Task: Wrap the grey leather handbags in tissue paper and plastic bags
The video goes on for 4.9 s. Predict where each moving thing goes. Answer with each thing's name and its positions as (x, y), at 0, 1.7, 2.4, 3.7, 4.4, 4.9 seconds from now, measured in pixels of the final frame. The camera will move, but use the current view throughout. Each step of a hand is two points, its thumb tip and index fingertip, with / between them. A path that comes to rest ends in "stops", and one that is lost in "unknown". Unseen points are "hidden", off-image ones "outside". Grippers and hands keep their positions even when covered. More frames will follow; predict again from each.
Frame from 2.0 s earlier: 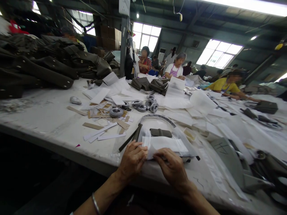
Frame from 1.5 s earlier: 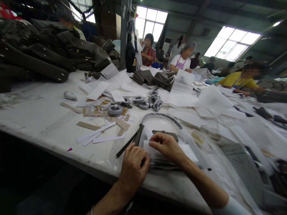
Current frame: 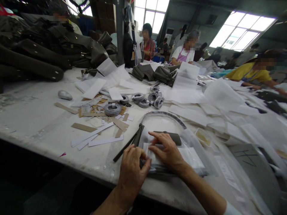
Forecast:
grey handbag in plastic wrap: (170, 152) (171, 151) (172, 155) (164, 153) (166, 153) (166, 151)
left hand: (146, 156)/(145, 158) (156, 172)/(161, 163) (155, 170)/(161, 166) (153, 170)/(160, 163) stops
right hand: (151, 146)/(149, 133) outside outside (149, 150)/(151, 146) (145, 141)/(145, 141) (149, 140)/(146, 130)

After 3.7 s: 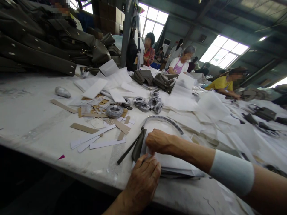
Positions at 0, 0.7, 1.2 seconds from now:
right hand: (152, 154)/(153, 150) (148, 145)/(147, 145) (151, 144)/(148, 134)

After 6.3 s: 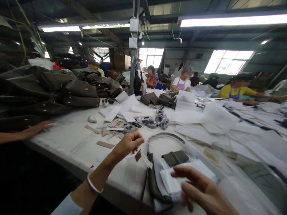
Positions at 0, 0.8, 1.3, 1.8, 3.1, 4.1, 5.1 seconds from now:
grey handbag in plastic wrap: (179, 173) (179, 173) (179, 173) (182, 174) (180, 172) (176, 168) (174, 165)
brown hang tag with string: (139, 155) (161, 160) (158, 158) (170, 153) (166, 153) (149, 140) (148, 145)
left hand: (145, 138)/(141, 142) (161, 147)/(157, 153) (159, 141)/(157, 148) (147, 142)/(149, 144) (147, 143)/(147, 146) (147, 138)/(147, 142) (148, 138)/(149, 138)
right hand: (176, 174)/(170, 162) (164, 144)/(163, 151) (163, 140)/(163, 147) (160, 137)/(165, 141) (159, 150)/(153, 147) (149, 139)/(149, 140) (147, 141)/(149, 143)

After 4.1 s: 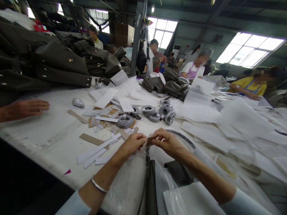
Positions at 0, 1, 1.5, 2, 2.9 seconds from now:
grey handbag in plastic wrap: (185, 188) (184, 189) (184, 189) (184, 189) (192, 201)
brown hang tag with string: (151, 142) (148, 149) (147, 147) (141, 146) (140, 171)
left hand: (148, 140)/(147, 142) (149, 140)/(149, 138) (147, 140)/(145, 143) (142, 139)/(139, 141) (152, 164)/(145, 163)
right hand: (151, 142)/(151, 142) (147, 143)/(149, 144) (147, 145)/(149, 145) (142, 143)/(143, 144) (160, 140)/(159, 129)

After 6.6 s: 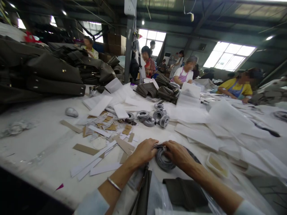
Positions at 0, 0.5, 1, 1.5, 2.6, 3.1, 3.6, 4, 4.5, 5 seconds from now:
grey handbag in plastic wrap: (179, 198) (175, 193) (170, 189) (177, 180) (178, 199) stops
white cardboard strip: (105, 169) (105, 169) (105, 169) (100, 174) (165, 133) (165, 130) (163, 133) (162, 128) (172, 128) (172, 134)
left hand: (155, 150)/(159, 142) (165, 152)/(162, 146) (168, 151)/(166, 146) (163, 147)/(165, 148) (166, 137)/(164, 141) (163, 137)/(160, 140) (164, 139)/(162, 142) (158, 134)/(158, 137) (151, 130)/(150, 124) (162, 142)/(163, 146)
right hand: (168, 153)/(162, 146) (167, 149)/(163, 147) (137, 143)/(136, 144) (114, 172)/(112, 167) (162, 133)/(162, 130) (160, 132)/(160, 126) (159, 133)/(160, 127) (161, 132)/(160, 128) (169, 127)/(168, 129) (170, 134)/(170, 134)

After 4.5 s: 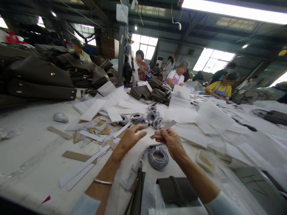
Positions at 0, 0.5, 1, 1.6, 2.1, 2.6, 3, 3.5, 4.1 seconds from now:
white cardboard strip: (163, 129) (164, 134) (163, 154) (159, 155) (155, 144) (151, 143) (150, 139) (150, 142) (151, 141)
left hand: (145, 132)/(144, 126) (155, 143)/(156, 146) (153, 153)/(155, 145) (149, 148)/(153, 142) (151, 148)/(155, 140) (152, 135)/(151, 147) (153, 143)/(150, 147) (152, 146)/(151, 146) (153, 143)/(150, 145)
right hand: (161, 128)/(160, 130) (162, 134)/(162, 135) (171, 155)/(173, 155) (165, 160)/(169, 162) (159, 149)/(155, 151) (159, 148)/(153, 142) (158, 151)/(152, 150) (156, 150)/(153, 152) (153, 147)/(153, 147)

